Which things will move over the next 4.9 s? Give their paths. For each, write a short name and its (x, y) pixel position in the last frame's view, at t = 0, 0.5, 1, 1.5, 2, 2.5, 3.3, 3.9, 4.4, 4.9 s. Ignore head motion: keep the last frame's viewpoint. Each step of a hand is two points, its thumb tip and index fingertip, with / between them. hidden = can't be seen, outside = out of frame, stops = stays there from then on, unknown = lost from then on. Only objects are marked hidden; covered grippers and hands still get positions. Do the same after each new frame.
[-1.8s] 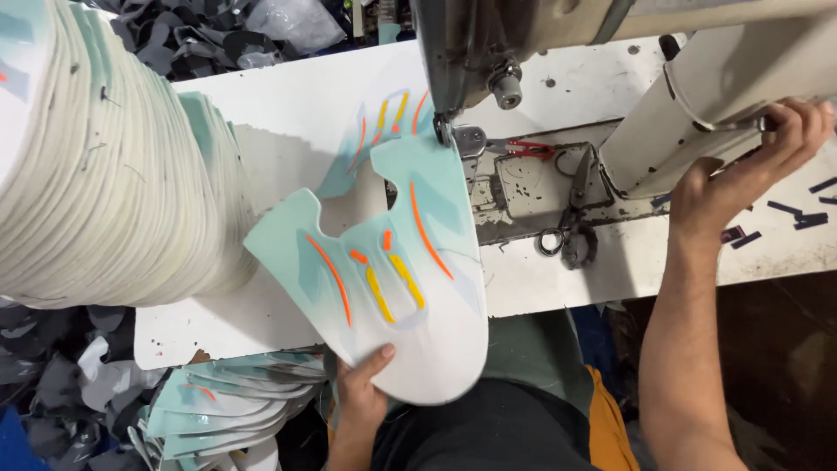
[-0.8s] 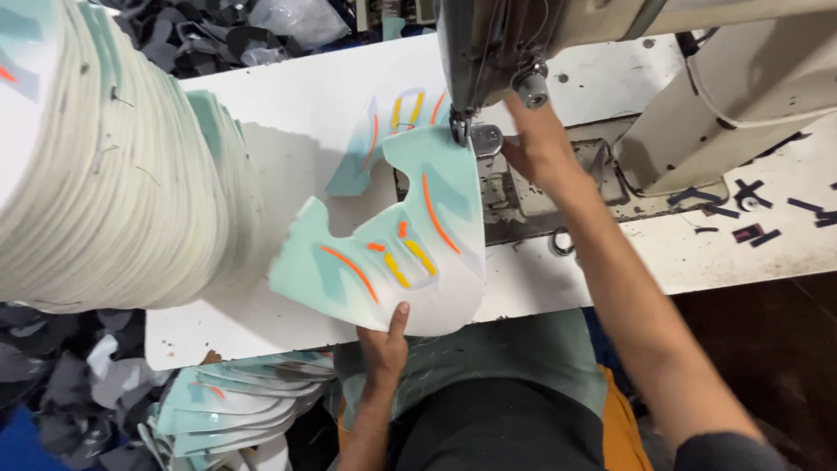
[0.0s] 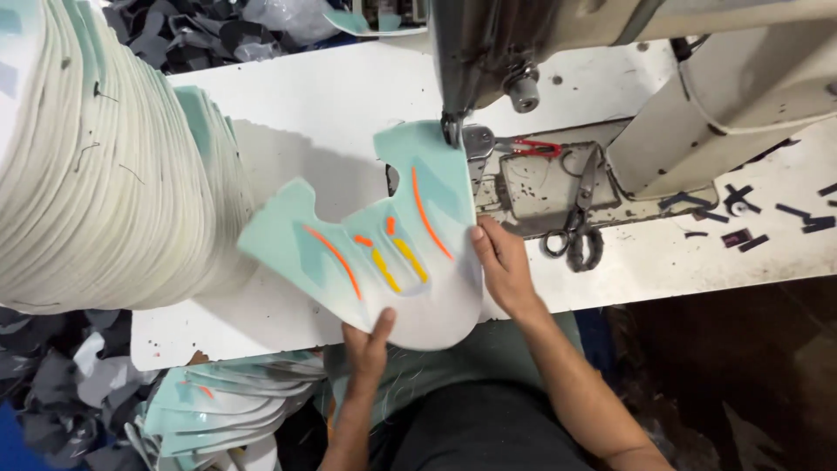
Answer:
mint and white shoe upper: (395, 262) (383, 204) (378, 156) (368, 123) (339, 132) (349, 183) (384, 183) (387, 158) (396, 136) (394, 114)
left hand: (388, 308)/(378, 290) (368, 274)/(369, 253) (355, 218)/(346, 193) (343, 169)/(338, 149) (363, 194)/(359, 176) (391, 262)/(396, 250) (437, 294)/(414, 261) (439, 238)/(413, 214) (433, 180)/(412, 162) (420, 142)/(399, 129)
right hand: (473, 227)/(468, 225) (473, 185)/(464, 196) (466, 209)/(454, 219) (465, 172)/(451, 187) (469, 165)/(454, 190) (445, 190)/(433, 200) (469, 181)/(458, 190) (473, 192)/(461, 201) (474, 190)/(467, 211) (789, 95)/(822, 57)

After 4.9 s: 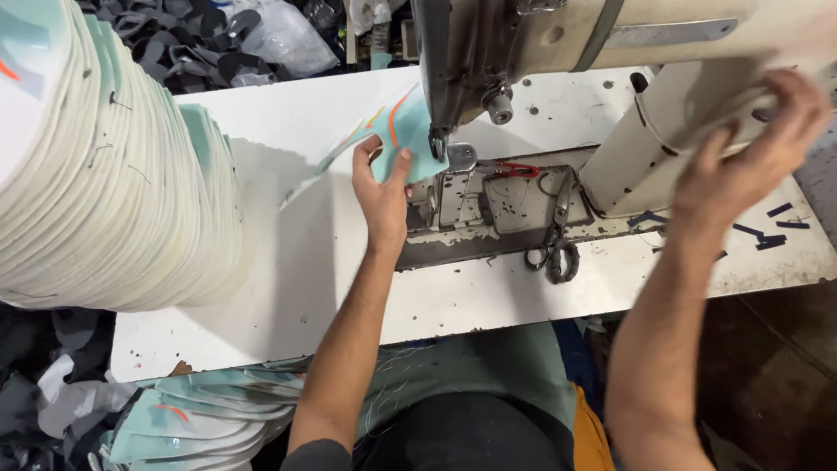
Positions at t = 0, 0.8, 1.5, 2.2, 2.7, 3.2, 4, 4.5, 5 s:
mint and white shoe upper: (379, 127) (413, 146) (389, 142) stops
mint and white shoe upper: (26, 79) (26, 79) outside (28, 63) (4, 79) (214, 194) (444, 319) (408, 331) (388, 317)
small stack of shoe uppers: hidden hidden outside (37, 86) (13, 105) (219, 211) (451, 329) (504, 294) (504, 294)
metal sewing machine lever: (765, 114) hidden hidden hidden hidden (791, 117) stops
left hand: (404, 151)/(384, 139) (386, 192)/(350, 153) (2, 135)/outside outside outside unknown
right hand: (725, 115)/(747, 83) (604, 169)/(617, 142) (522, 311)/(509, 300) (474, 355)/(460, 345) (462, 368)/(452, 362) (394, 378)/(368, 304) (501, 341)/(523, 292) (490, 230)/(482, 219) (444, 181)/(431, 206)

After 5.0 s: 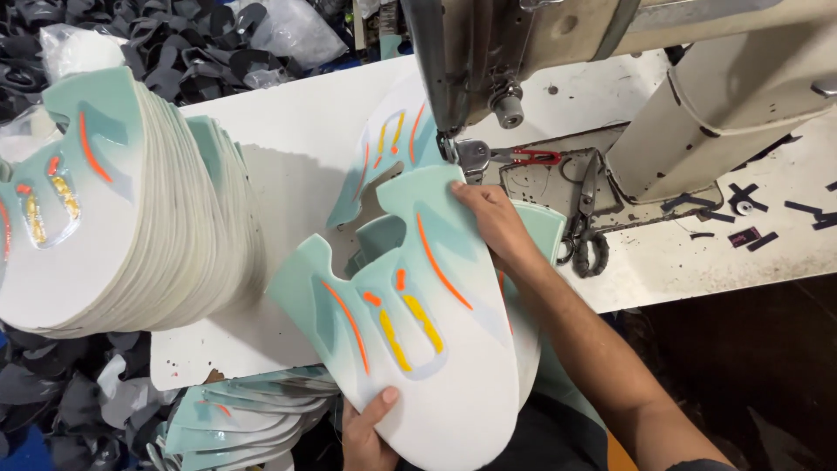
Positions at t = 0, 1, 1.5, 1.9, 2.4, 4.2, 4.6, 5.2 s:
mint and white shoe upper: (391, 137) (391, 137) (406, 135) (414, 58) hidden hidden hidden hidden
mint and white shoe upper: (408, 330) (401, 307) (409, 306) (406, 307) (410, 307) hidden (386, 319) (421, 299)
red thread snips: (532, 157) (532, 157) (532, 155) (532, 154) (561, 177) (713, 216) stops
large black scissors: (583, 225) (583, 225) (583, 225) (583, 225) (583, 225) outside (817, 157) outside
metal sewing machine lever: (825, 89) (780, 129) (810, 116) outside outside stops
left hand: (394, 393)/(376, 339) (388, 368)/(374, 336) (404, 361)/(384, 333) (397, 363)/(385, 333) (407, 365)/(390, 334) unknown
right hand: (458, 185)/(445, 212) (749, 133)/(798, 108) (466, 113)/(455, 108) (528, 169)/(532, 148) (561, 172)/(566, 173) (820, 276)/outside (824, 190)/(829, 171) (479, 222)/(467, 232)

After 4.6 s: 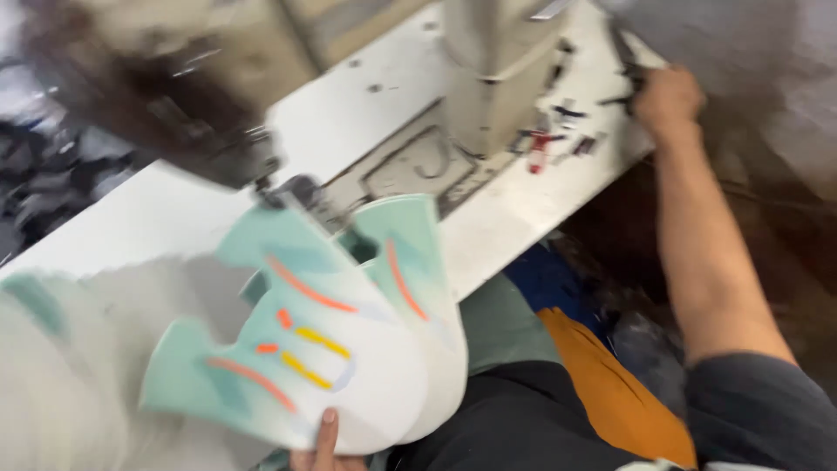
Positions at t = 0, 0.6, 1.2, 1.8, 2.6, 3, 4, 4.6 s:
mint and white shoe upper: (311, 356) (305, 340) (252, 282) (219, 223) (174, 243) (205, 265) (217, 234) (191, 188)
large black scissors: (630, 68) (621, 127) stops
left hand: (346, 470)/(323, 438) (319, 383)/(291, 356) (264, 319)/(242, 299) (239, 259)/(216, 245) (244, 285)/(225, 269) (283, 326)/(274, 301) (326, 286)/(283, 271) (285, 208)/(245, 199)
right hand: (650, 92)/(648, 76) (347, 235)/(345, 247) (329, 211)/(324, 231) (336, 212)/(326, 221) (325, 196)/(324, 228) (316, 225)/(306, 222) (331, 211)/(327, 220) (329, 203)/(335, 223)

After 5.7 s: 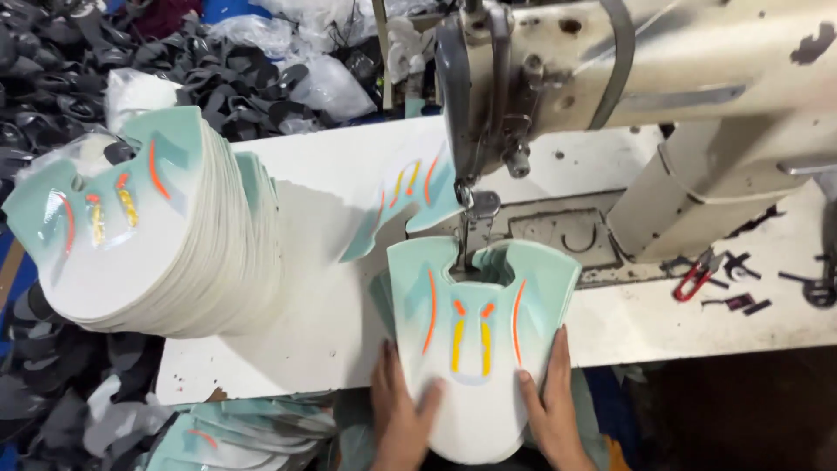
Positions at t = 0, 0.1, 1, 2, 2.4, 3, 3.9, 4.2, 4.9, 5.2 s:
mint and white shoe upper: (405, 181) (405, 181) (405, 181) (405, 181) (411, 137) (421, 122) stops
mint and white shoe upper: (471, 347) (471, 342) (407, 350) (411, 322) (409, 312) (408, 308) (392, 222) (386, 192) (353, 207) (362, 225)
left hand: (439, 383)/(390, 346) (453, 393)/(396, 347) (398, 425)/(389, 385) (407, 376)/(393, 346) (410, 360)/(402, 344) (398, 359)/(390, 338) (374, 262)/(361, 244) (372, 233)/(354, 216) (396, 255)/(384, 241) (396, 294)/(401, 285)
right hand: (525, 366)/(558, 326) (519, 362)/(556, 321) (461, 231)/(449, 244) (647, 165)/(647, 140) (455, 151)/(450, 136) (471, 275)/(467, 278) (462, 229)/(445, 240) (458, 217)/(442, 229) (456, 218)/(442, 238) (439, 231)/(430, 226)

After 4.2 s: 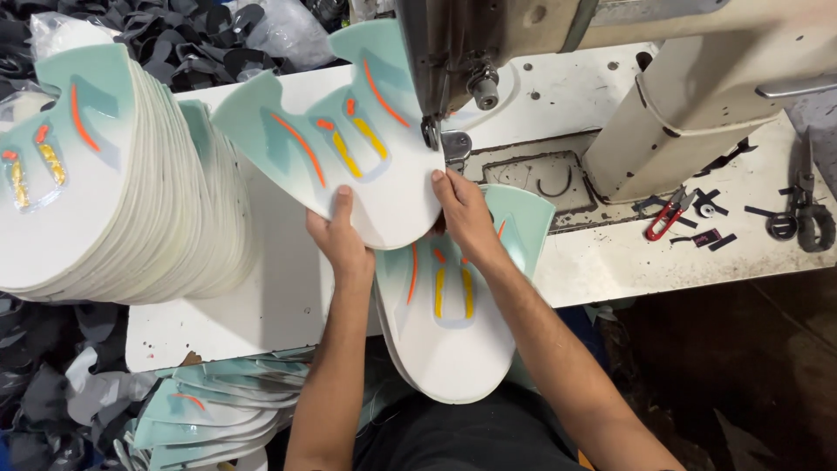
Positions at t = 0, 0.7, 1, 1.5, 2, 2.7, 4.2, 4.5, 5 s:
mint and white shoe upper: (357, 144) (321, 160) (333, 180) (362, 181) (362, 148) (360, 107) (371, 126) stops
mint and white shoe upper: (452, 294) (452, 294) (452, 294) (452, 294) (452, 294) (452, 294) (389, 298) (375, 284) (377, 266)
left hand: (346, 190)/(327, 172) (371, 212)/(358, 197) (375, 253)/(380, 244) (408, 290)/(379, 256) (410, 219)/(380, 195) (399, 142)/(372, 123) (395, 379)/(389, 338) (374, 367)/(366, 322) (381, 329)/(370, 298)
right hand: (436, 170)/(420, 183) (434, 170)/(421, 193) (417, 185)/(408, 181) (436, 179)/(424, 181) (442, 175)/(426, 178) (508, 159)/(491, 148) (446, 186)/(441, 197) (430, 172)/(422, 191) (717, 95)/(737, 54)

